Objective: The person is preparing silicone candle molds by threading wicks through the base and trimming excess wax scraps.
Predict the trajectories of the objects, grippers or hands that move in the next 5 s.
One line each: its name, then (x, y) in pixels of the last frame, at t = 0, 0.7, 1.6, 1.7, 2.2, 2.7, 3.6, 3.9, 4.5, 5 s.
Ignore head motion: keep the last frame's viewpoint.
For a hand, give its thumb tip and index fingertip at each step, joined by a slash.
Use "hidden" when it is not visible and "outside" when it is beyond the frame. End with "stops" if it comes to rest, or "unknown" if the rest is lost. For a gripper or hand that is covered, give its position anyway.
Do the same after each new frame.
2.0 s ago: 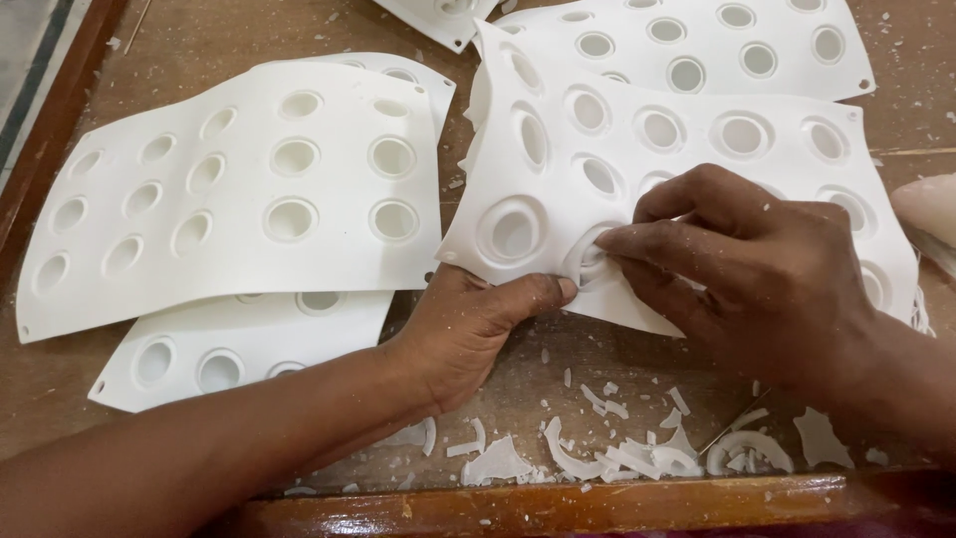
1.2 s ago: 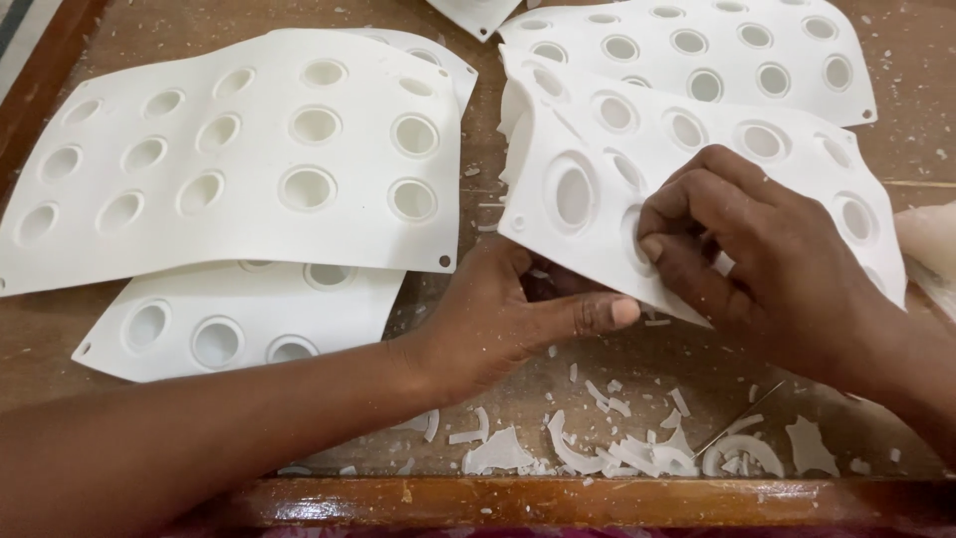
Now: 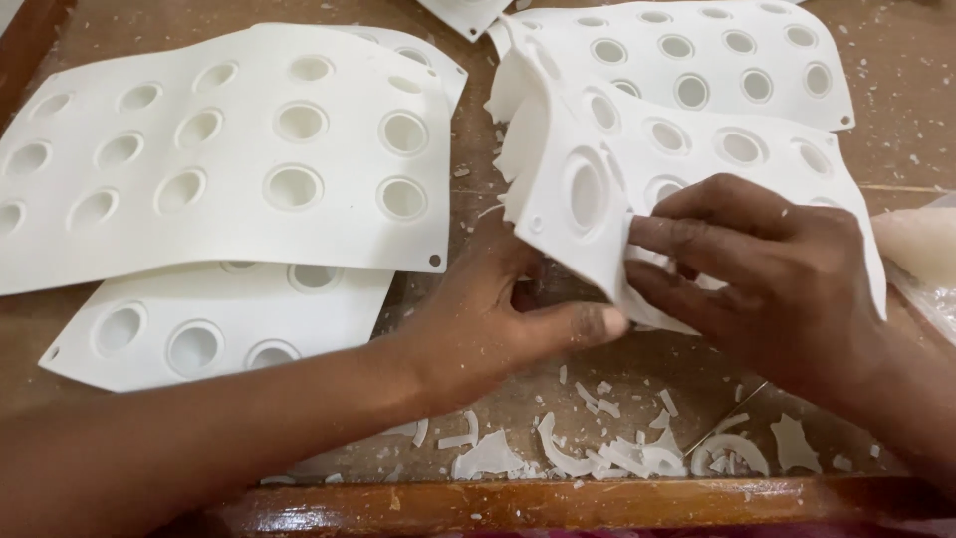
white silicone candle mold: (680, 194) (716, 204) (676, 165) (675, 164) (671, 164) (671, 165) (688, 186) (703, 198) (689, 220) (691, 218)
short white wick string: hidden hidden (612, 262) (614, 261) (601, 269) (592, 281) hidden hidden hidden hidden
left hand: (617, 326)/(602, 236) (593, 282)/(586, 283) (607, 291)/(595, 280) (604, 301)/(592, 290) (591, 296)/(584, 301) (586, 300)/(576, 312) (569, 266)/(568, 246) (562, 283)/(574, 249) (584, 292)/(598, 293) (579, 287)/(599, 266)
right hand: (633, 272)/(638, 231) (635, 289)/(635, 253) (682, 200)/(680, 193) (688, 196)/(686, 192) (685, 201)/(688, 199) (683, 204)/(685, 200) (660, 297)/(642, 252) (658, 280)/(639, 249) (643, 316)/(643, 295) (645, 292)/(653, 266)

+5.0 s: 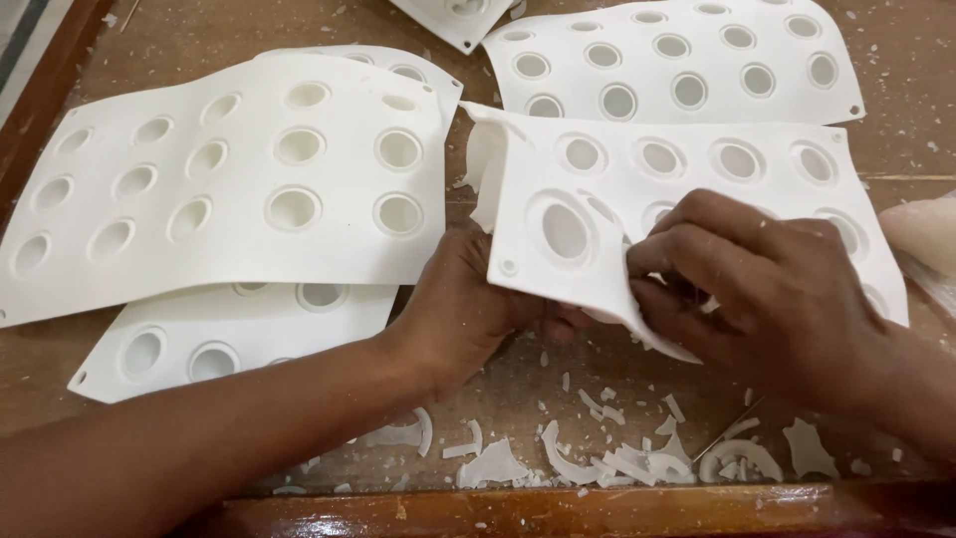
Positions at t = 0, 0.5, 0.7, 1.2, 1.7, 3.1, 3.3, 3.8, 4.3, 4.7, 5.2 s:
white silicone candle mold: (680, 224) (671, 229) (674, 229) (681, 225) (687, 227) (676, 211) (672, 210) (692, 218) (674, 208) (669, 206) (661, 194)
left hand: (569, 297)/(589, 275) (591, 334)/(606, 300) (598, 337)/(614, 304) (582, 311)/(596, 275) (587, 319)/(596, 306) (581, 268)/(601, 262) (599, 322)/(569, 376) (621, 311)/(611, 307) (562, 270)/(577, 255) (553, 268)/(568, 260) (582, 265)/(581, 213)
right hand: (637, 299)/(644, 273) (677, 291)/(641, 287) (654, 300)/(620, 283) (675, 276)/(688, 282) (637, 326)/(621, 299) (658, 257)/(664, 253) (685, 220)/(689, 226) (608, 322)/(618, 275) (634, 264)/(650, 222) (635, 262)/(646, 219) (624, 275)/(628, 265)

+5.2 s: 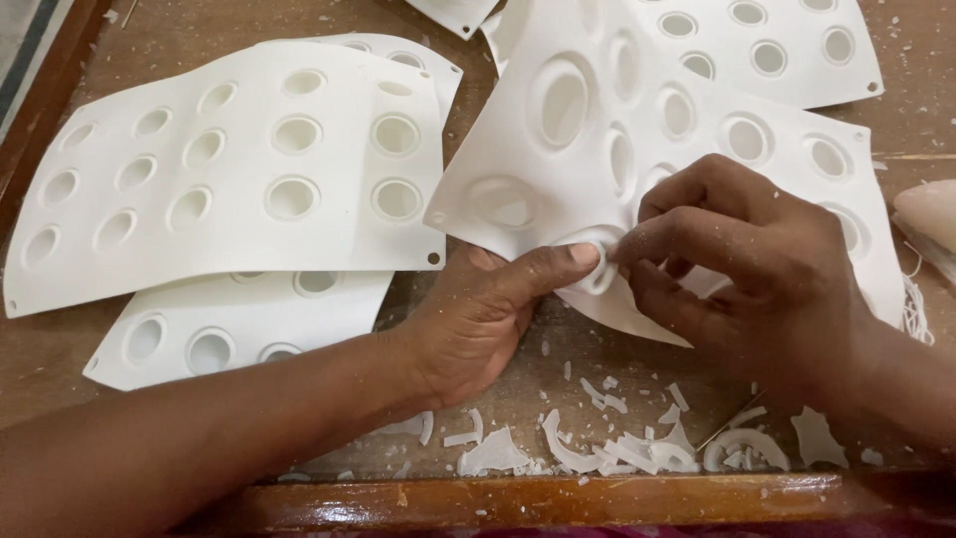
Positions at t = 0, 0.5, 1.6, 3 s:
white silicone candle mold: (665, 179) (653, 181) (657, 172) (638, 148)
left hand: (581, 255)/(582, 201) (569, 256)/(563, 212) (569, 255)/(554, 199) (564, 241)/(597, 202)
right hand: (628, 265)/(631, 255) (610, 274)/(632, 250) (625, 273)/(621, 242) (638, 217)/(634, 186)

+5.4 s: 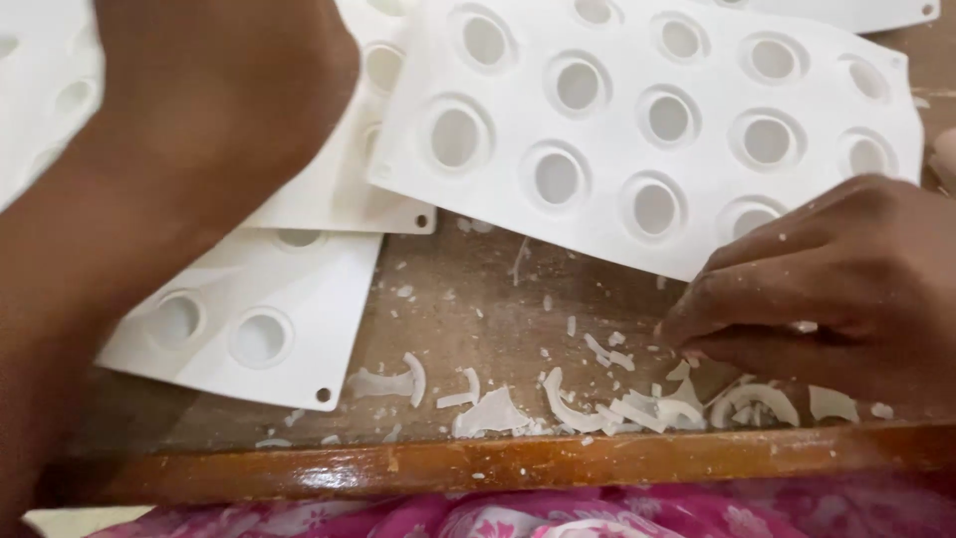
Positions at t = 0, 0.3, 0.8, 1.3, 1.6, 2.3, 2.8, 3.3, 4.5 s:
white silicone candle mold: (665, 120) (665, 120) (665, 120) (665, 120) (665, 120) (665, 120) (665, 120) (665, 120) (689, 113)
long metal needle: hidden hidden hidden (732, 336) (724, 210) (512, 154) (524, 156) (510, 143) (533, 151)
left hand: (308, 8)/(325, 24) (584, 321)/(582, 287) (609, 284)/(598, 266) (630, 216)/(617, 214) (689, 284)/(686, 239) (513, 104)/(521, 127) (547, 120)/(543, 132) (525, 103)/(524, 122) (544, 166)/(520, 164)
right hand: (704, 359)/(676, 345) (771, 382)/(756, 372) (810, 381)/(848, 381) (786, 353)/(774, 338) (757, 313)/(768, 317) (623, 357)/(602, 323) (595, 303)/(523, 246) (595, 265)/(590, 229) (641, 181)/(670, 175)

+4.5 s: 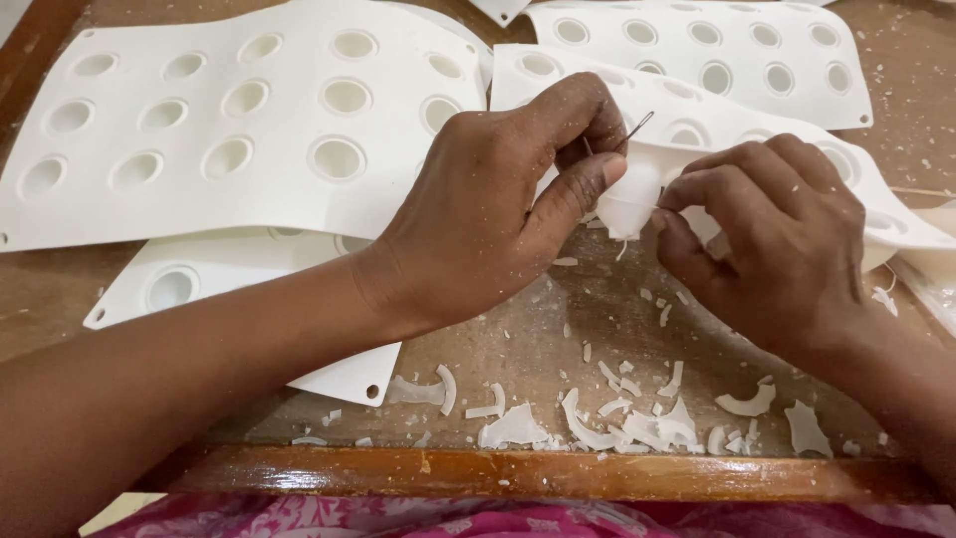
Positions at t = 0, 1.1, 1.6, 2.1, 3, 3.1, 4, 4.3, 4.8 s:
white silicone candle mold: (702, 157) (698, 176) stops
long metal needle: (609, 152) (631, 191) (643, 243) (635, 234) (633, 258) (632, 258) (634, 259) (635, 261) (639, 268)
short white wick string: (621, 250) hidden (662, 289) (729, 266) (702, 274) (701, 275) (694, 274) stops
left hand: (617, 162)/(598, 162) (660, 240)/(640, 233) (640, 277)/(626, 271) (620, 251)/(622, 209) (626, 268)/(621, 249) (625, 268)/(621, 247) (627, 272)/(624, 246) (634, 278)/(618, 257) (618, 275)/(623, 263)
right hand: (662, 207)/(686, 202) (740, 237)/(717, 191) (674, 290)/(658, 289) (726, 236)/(694, 225) (689, 237)/(669, 237) (688, 236)/(668, 236) (692, 241)/(662, 232) (690, 241)/(659, 233) (689, 240)/(654, 235)

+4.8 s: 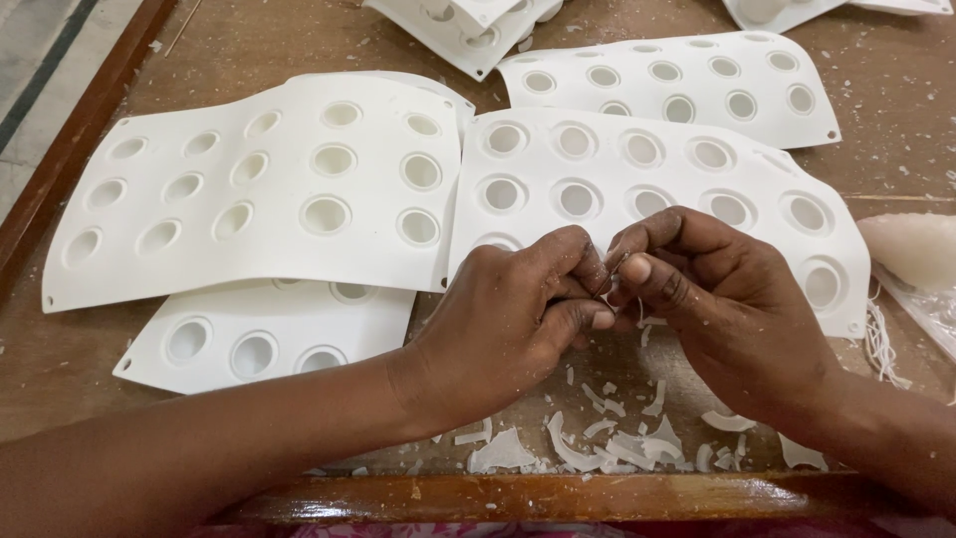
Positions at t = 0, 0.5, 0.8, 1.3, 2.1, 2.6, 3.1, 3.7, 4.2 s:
long metal needle: (602, 296) (602, 298) (588, 312) hidden hidden (622, 307) (612, 303) (630, 277) (624, 275)
short white wick string: (636, 302) (636, 302) (637, 308) (628, 312) (613, 320) (599, 287) (606, 278) (620, 266) (606, 261)
left hand: (584, 304)/(588, 293) (597, 302)/(585, 293) (616, 269)/(599, 254) (620, 310)/(596, 278) (603, 294)/(580, 283) (587, 276)/(579, 262) (598, 280)/(576, 277) (589, 271)/(572, 268) (588, 275)/(573, 278)
right hand: (646, 268)/(617, 264) (649, 265)/(624, 267) (648, 269)/(622, 272) (619, 301)/(598, 300) (623, 301)/(606, 302) (638, 290)/(612, 297) (626, 316)/(601, 281) (649, 284)/(659, 241) (648, 287)/(661, 248)

